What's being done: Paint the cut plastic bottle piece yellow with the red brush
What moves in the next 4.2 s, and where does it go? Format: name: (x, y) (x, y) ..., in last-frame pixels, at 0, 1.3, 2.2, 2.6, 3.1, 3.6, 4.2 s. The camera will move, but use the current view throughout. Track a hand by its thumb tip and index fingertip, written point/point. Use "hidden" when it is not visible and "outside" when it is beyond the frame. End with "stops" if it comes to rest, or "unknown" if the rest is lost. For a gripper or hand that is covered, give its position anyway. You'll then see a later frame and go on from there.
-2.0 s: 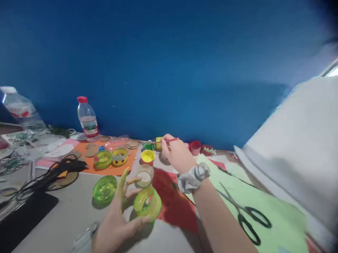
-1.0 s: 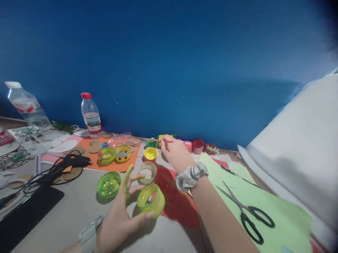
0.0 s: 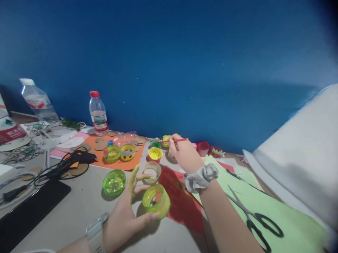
red paintbrush: (175, 141) (200, 130) (174, 140) stops
right hand: (172, 140)/(169, 145) (205, 119)/(197, 129) (167, 139)/(167, 144) stops

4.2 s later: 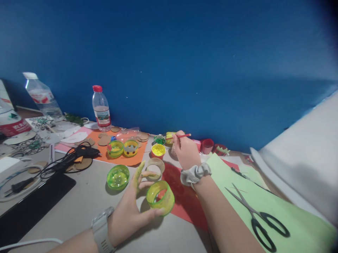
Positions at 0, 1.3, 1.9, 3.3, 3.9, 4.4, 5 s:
left hand: (161, 205)/(142, 161) (161, 204)/(142, 163) (161, 205)/(142, 162) (161, 207)/(143, 162) (162, 207)/(143, 162) (162, 206)/(150, 167) (161, 207)/(149, 167)

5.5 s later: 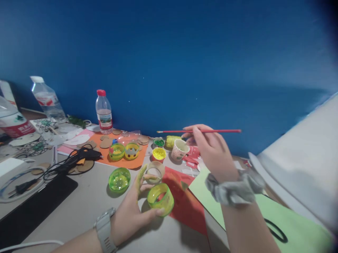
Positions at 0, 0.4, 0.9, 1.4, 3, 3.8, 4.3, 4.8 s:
red paintbrush: (199, 131) (220, 124) (198, 100) (232, 152) hidden (236, 246) (236, 244) (235, 246)
left hand: (161, 207)/(145, 166) (160, 205)/(140, 164) (159, 204)/(144, 167) (157, 198)/(138, 163) (163, 205)/(141, 163) (164, 210)/(145, 165) (165, 210)/(147, 165) (165, 210)/(150, 166)
right hand: (194, 128)/(185, 131) (264, 100)/(246, 117) (218, 89)/(213, 97) (257, 149)/(244, 155) unknown

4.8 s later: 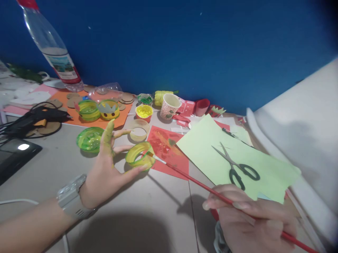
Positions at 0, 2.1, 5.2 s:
yellow-painted cut plastic bottle ring: (140, 157) (143, 163) (146, 163)
left hand: (143, 164)/(117, 118) (142, 172)/(118, 120) (144, 174)/(126, 123)

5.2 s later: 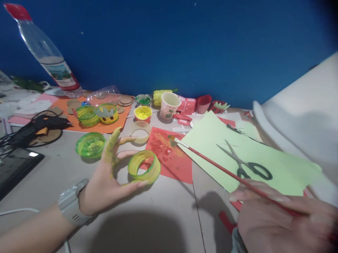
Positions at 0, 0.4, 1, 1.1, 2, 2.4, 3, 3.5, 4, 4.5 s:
red paintbrush: hidden (254, 190) (254, 197) (257, 198) (245, 226) (246, 222) (245, 221) (250, 215) (244, 219) (242, 221)
yellow-painted cut plastic bottle ring: (144, 168) (149, 172) (148, 170) (148, 168) (141, 162) stops
left hand: (144, 179)/(121, 128) (149, 186)/(140, 134) (157, 185)/(138, 132) (155, 181)/(138, 133) (147, 166)/(119, 124) (146, 165)/(117, 126) (144, 166)/(116, 127) (143, 166)/(117, 126) (144, 167)/(117, 126) (144, 166)/(120, 128)

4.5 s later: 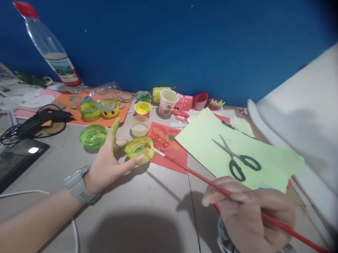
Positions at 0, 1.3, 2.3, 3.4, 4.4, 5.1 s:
red paintbrush: (224, 192) (227, 188) (221, 187) (237, 178) (234, 179) (215, 189)
yellow-painted cut plastic bottle ring: (139, 150) (139, 154) (139, 154) (147, 155) (147, 159) (142, 155)
left hand: (143, 154)/(121, 120) (140, 158)/(120, 119) (139, 157)/(121, 116) (149, 167)/(136, 124) (153, 174)/(136, 123) (149, 163)/(130, 121)
right hand: (242, 196)/(239, 199) (262, 207)/(249, 205) (263, 204)/(250, 202) (256, 181)/(250, 185) (253, 183)/(244, 185) unknown

